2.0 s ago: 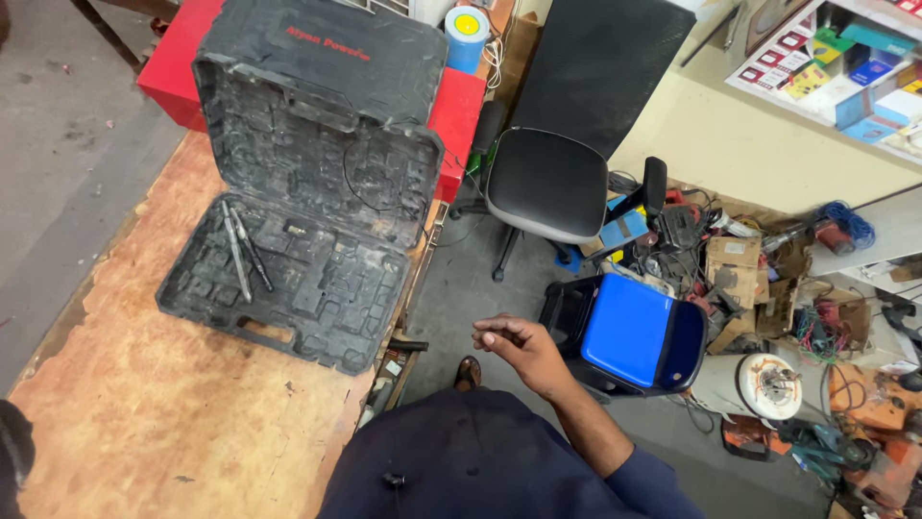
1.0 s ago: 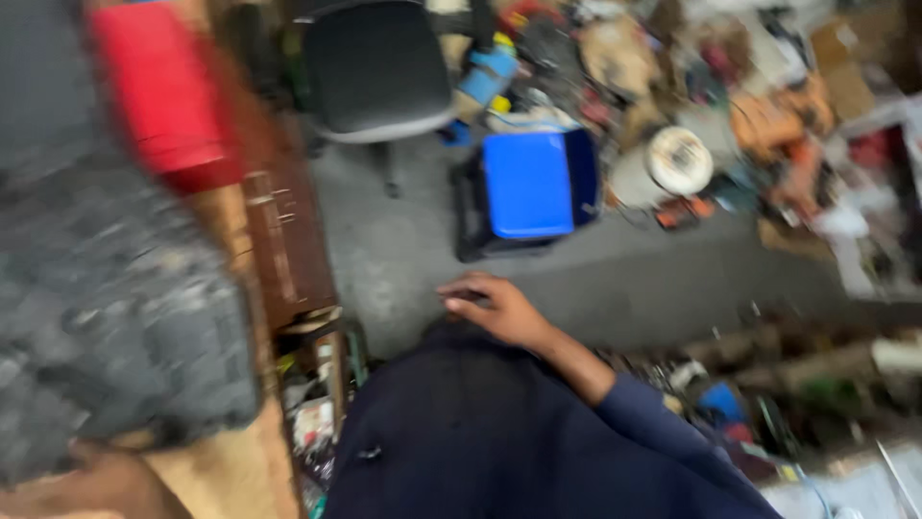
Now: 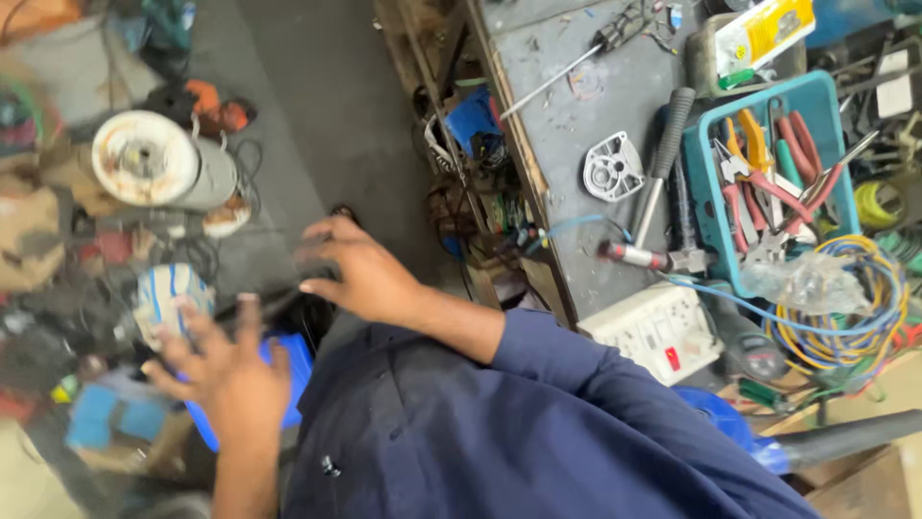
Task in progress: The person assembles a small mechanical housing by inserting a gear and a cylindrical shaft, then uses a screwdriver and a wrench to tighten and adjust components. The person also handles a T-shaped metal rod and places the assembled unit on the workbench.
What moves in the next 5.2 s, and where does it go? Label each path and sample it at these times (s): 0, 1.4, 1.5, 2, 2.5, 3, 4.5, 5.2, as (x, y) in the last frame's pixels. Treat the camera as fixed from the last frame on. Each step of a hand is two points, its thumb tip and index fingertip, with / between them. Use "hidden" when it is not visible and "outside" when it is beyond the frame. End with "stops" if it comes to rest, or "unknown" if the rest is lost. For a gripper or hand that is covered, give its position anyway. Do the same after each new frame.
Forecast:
dark striped cloth: hidden outside outside outside outside outside (623, 91) (621, 96)
left hand: (280, 350)/(250, 303) outside outside outside outside outside outside outside
right hand: (308, 291)/(305, 262) outside outside outside outside outside (647, 91)/(622, 96) outside

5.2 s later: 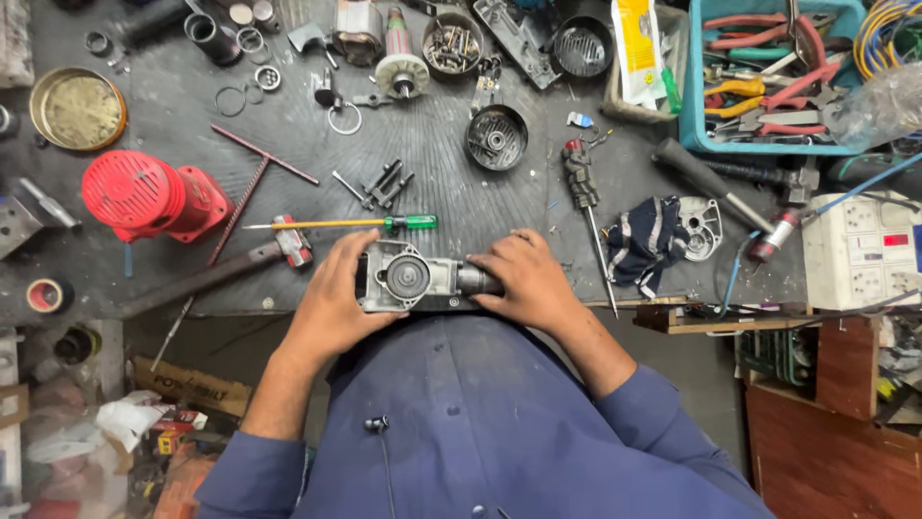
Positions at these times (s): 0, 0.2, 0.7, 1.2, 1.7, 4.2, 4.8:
metal gear housing with cylindrical barrel: (434, 277) (435, 260) (437, 281) (434, 256) (446, 245) (453, 256) (453, 256)
left hand: (399, 317)/(372, 229) (396, 294)/(385, 227) (402, 321)/(372, 243) (391, 309)/(341, 240) (406, 297)/(392, 237) unknown
right hand: (476, 300)/(469, 255) (484, 281)/(482, 245) (481, 302)/(475, 258) (493, 266)/(479, 234) (461, 280)/(465, 215) unknown

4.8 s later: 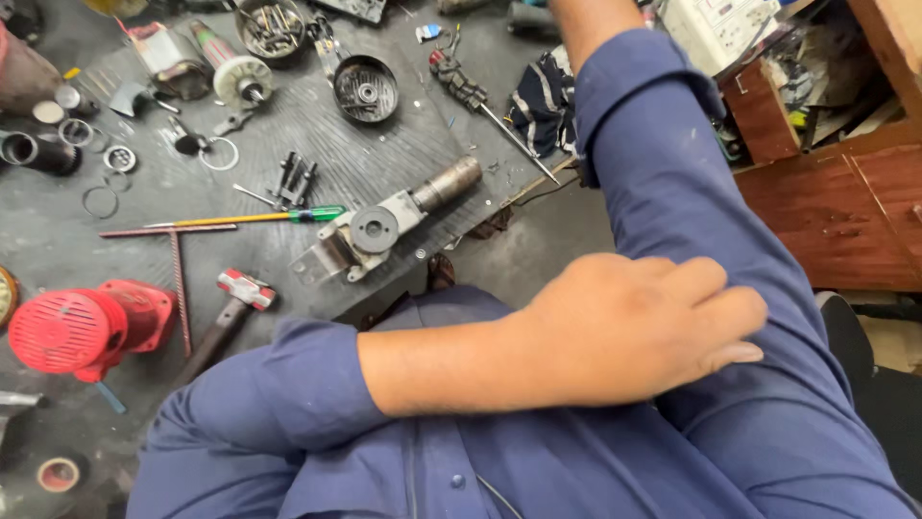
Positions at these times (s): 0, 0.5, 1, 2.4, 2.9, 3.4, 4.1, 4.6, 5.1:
metal gear housing with cylindrical barrel: (399, 215) (399, 215) (415, 210) (421, 208) (423, 209) (420, 214) (414, 235) (412, 222) (418, 216)
silver pin wrench: hidden (483, 170) (417, 274) (388, 262) (393, 261) (392, 261) (420, 261) (342, 207) (417, 253)
round dark gray cap: (373, 228) (373, 228) (381, 229) (383, 228) (389, 230) (388, 234) (381, 245) (379, 237) (385, 232)
left hand: (723, 351)/(702, 323) (368, 299)/(369, 269) (357, 283)/(321, 236) (407, 255)/(359, 204) (394, 248)/(361, 209) (394, 259)/(360, 214) (388, 269)/(358, 216) (390, 263)/(354, 211) (396, 262)/(361, 212)

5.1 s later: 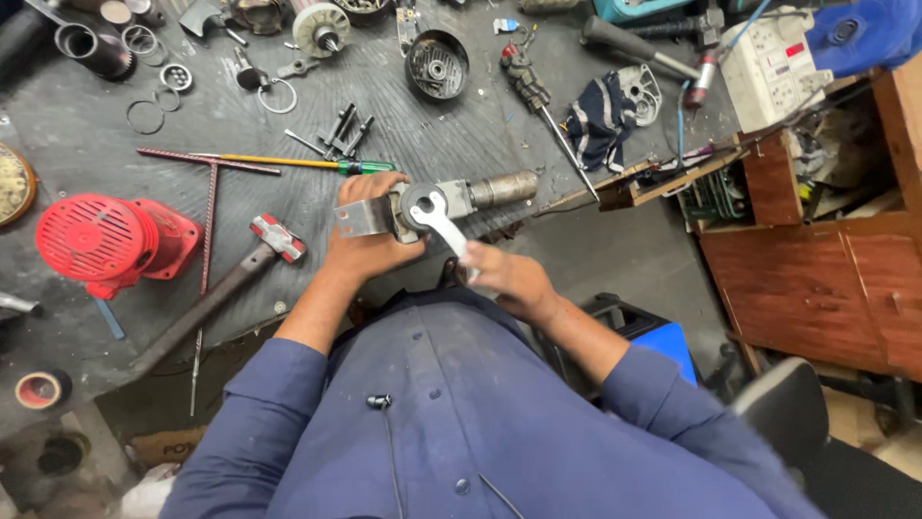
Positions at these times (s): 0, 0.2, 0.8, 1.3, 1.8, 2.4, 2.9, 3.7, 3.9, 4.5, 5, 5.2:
metal gear housing with cylindrical barrel: (451, 199) (449, 194) (470, 196) (454, 196) (480, 200) (463, 208) (469, 201) (461, 205) (425, 221) (458, 204) stops
silver pin wrench: (449, 234) (472, 220) (359, 138) (477, 224) (369, 176) (483, 192) (428, 275) (481, 185) (416, 138) (518, 214) (530, 213) (549, 207)
left hand: (424, 239)/(403, 179) (426, 236)/(404, 177) (433, 243)/(417, 190) (434, 235)/(413, 179) (435, 236)/(425, 187) (438, 235)/(422, 182) (435, 234)/(418, 182) (432, 238)/(417, 183) (432, 241)/(409, 188) (430, 239)/(412, 179) (411, 267)/(359, 161) (382, 246)/(320, 168)
right hand: (479, 277)/(472, 270) (502, 241)/(505, 229) (373, 176)/(387, 137) (493, 231)/(498, 221) (382, 206)/(399, 177) (490, 156)/(491, 159) (428, 253)/(420, 240) (473, 168)/(475, 189) (408, 186)/(426, 171) (506, 193)/(489, 183) (515, 201)/(504, 188) (531, 196)/(530, 188)

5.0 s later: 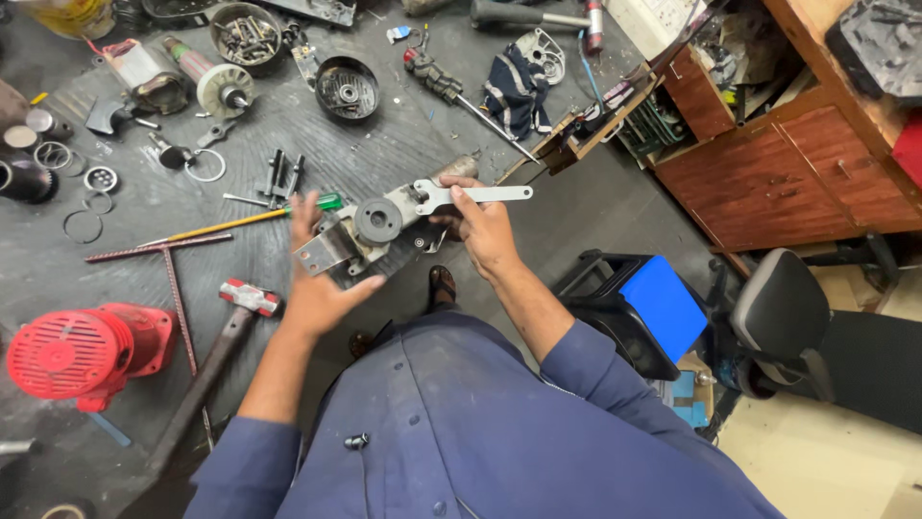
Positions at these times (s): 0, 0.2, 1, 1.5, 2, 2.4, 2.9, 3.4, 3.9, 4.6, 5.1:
metal gear housing with cylindrical barrel: (399, 208) (398, 207) (396, 204) (399, 207) (383, 216) (385, 215) (373, 206) (373, 206) (373, 206) (373, 206) (359, 222)
silver pin wrench: (473, 195) (488, 184) (452, 121) stops
round dark gray cap: (377, 219) (374, 218) hidden hidden (386, 192) (390, 191) (475, 88) (474, 128) (367, 51) hidden hidden
left hand: (381, 281)/(298, 200) (344, 270)/(259, 217) (380, 240)/(368, 210) (375, 246)/(359, 221) (379, 251)/(345, 235) (379, 246)/(345, 216) (441, 141)/(424, 103) (439, 171)/(424, 154) (358, 232)/(336, 218) (305, 307)/(271, 278) (357, 302)/(305, 260)
right hand: (458, 189)/(445, 182) (472, 181)/(469, 174) (480, 154)/(470, 150) (467, 178)/(464, 171) (462, 146)/(456, 123) (450, 135)/(439, 115) (470, 139)/(467, 94) (471, 175)/(450, 121) (362, 72)/(365, 19) (404, 167)/(417, 157) (379, 266)/(371, 213)

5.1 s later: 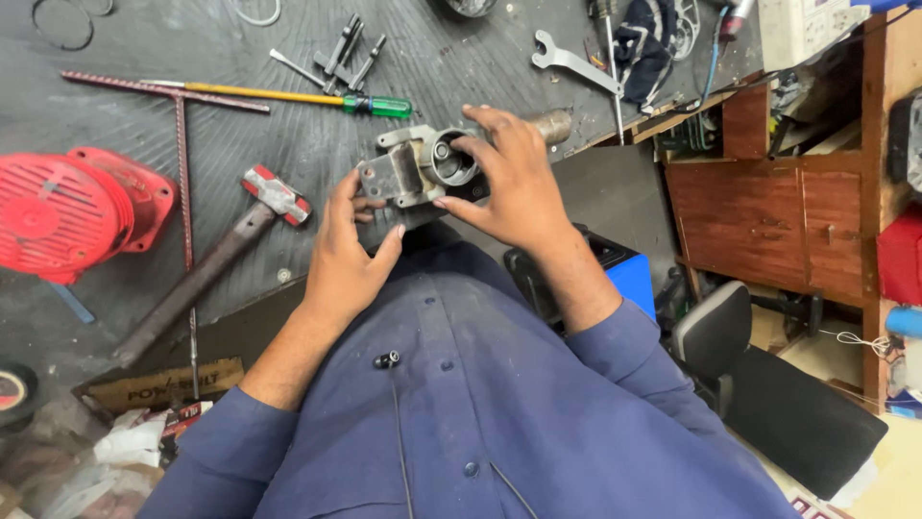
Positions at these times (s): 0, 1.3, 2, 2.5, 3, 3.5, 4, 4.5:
metal gear housing with cylindrical barrel: (461, 156) (542, 138) (551, 137) (524, 149) (531, 170) (516, 176) (522, 160) (476, 164)
left hand: (399, 232)/(357, 165) (461, 234)/(390, 138) (503, 229)/(417, 133) (315, 206)/(335, 150) (359, 187)/(401, 159) (351, 187)/(394, 162) (356, 184)/(401, 152) (384, 223)/(365, 204)
right hand: (443, 203)/(460, 142) (506, 160)/(511, 106) (504, 158)/(501, 111) (544, 215)/(646, 126) (524, 251)/(652, 167) (528, 251)/(591, 199) (555, 220)/(588, 168) (519, 155)/(522, 104)

